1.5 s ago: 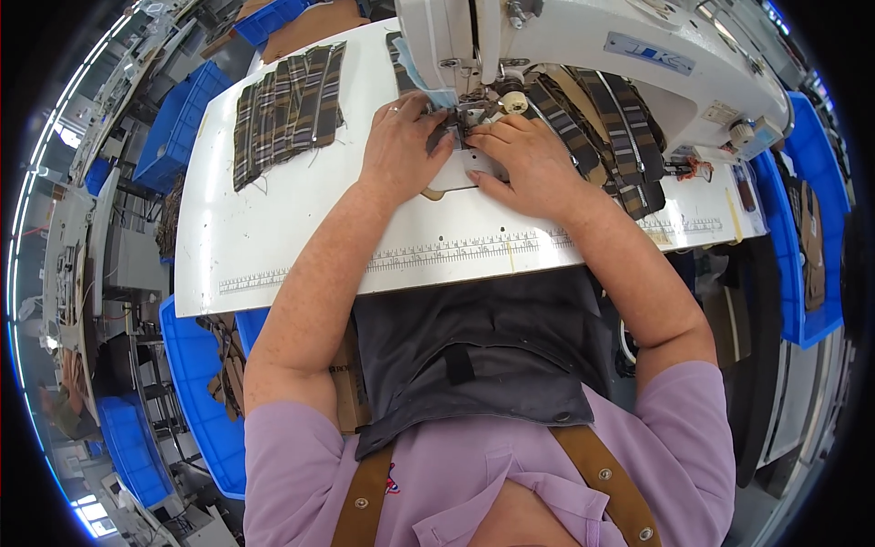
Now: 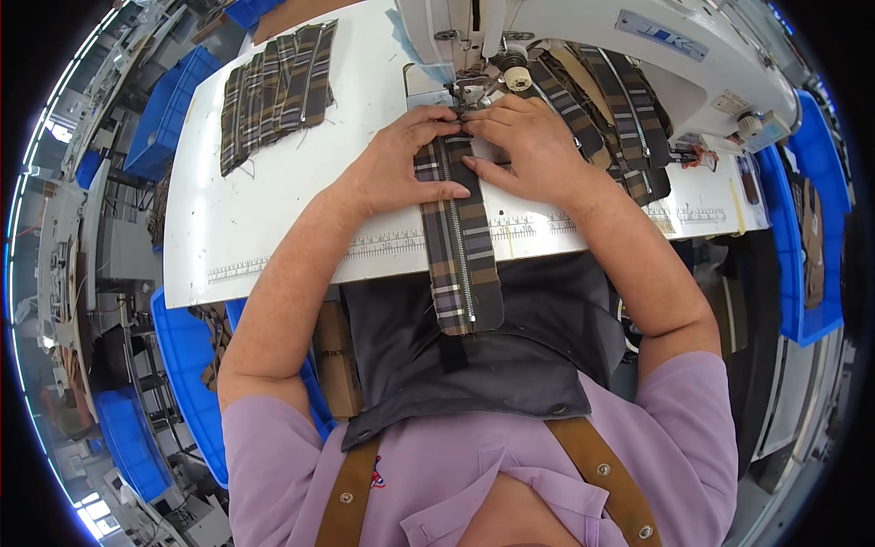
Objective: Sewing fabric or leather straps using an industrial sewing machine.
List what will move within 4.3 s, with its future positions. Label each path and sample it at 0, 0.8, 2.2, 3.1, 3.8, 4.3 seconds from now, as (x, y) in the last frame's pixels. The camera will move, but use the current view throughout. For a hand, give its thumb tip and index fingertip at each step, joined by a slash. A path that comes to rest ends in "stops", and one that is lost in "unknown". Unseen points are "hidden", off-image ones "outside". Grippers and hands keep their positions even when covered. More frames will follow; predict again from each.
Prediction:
plaid fabric strip with zipper: (455, 226) (455, 194) (407, 72) (313, 56) (249, 85) (243, 104)
stack of plaid fabric strips: (276, 93) (276, 93) (276, 93) (276, 93) (217, 119) (213, 120)
left hand: (461, 197)/(457, 130) (450, 175)/(454, 128) (445, 131)/(450, 112) (330, 115)/(334, 104) (273, 121)/(264, 101) (414, 205)/(402, 137)
right hand: (471, 161)/(473, 130) (471, 161)/(473, 122) (477, 159)/(474, 120) (488, 149)/(479, 118) (490, 148)/(478, 118) (505, 121)/(515, 99)

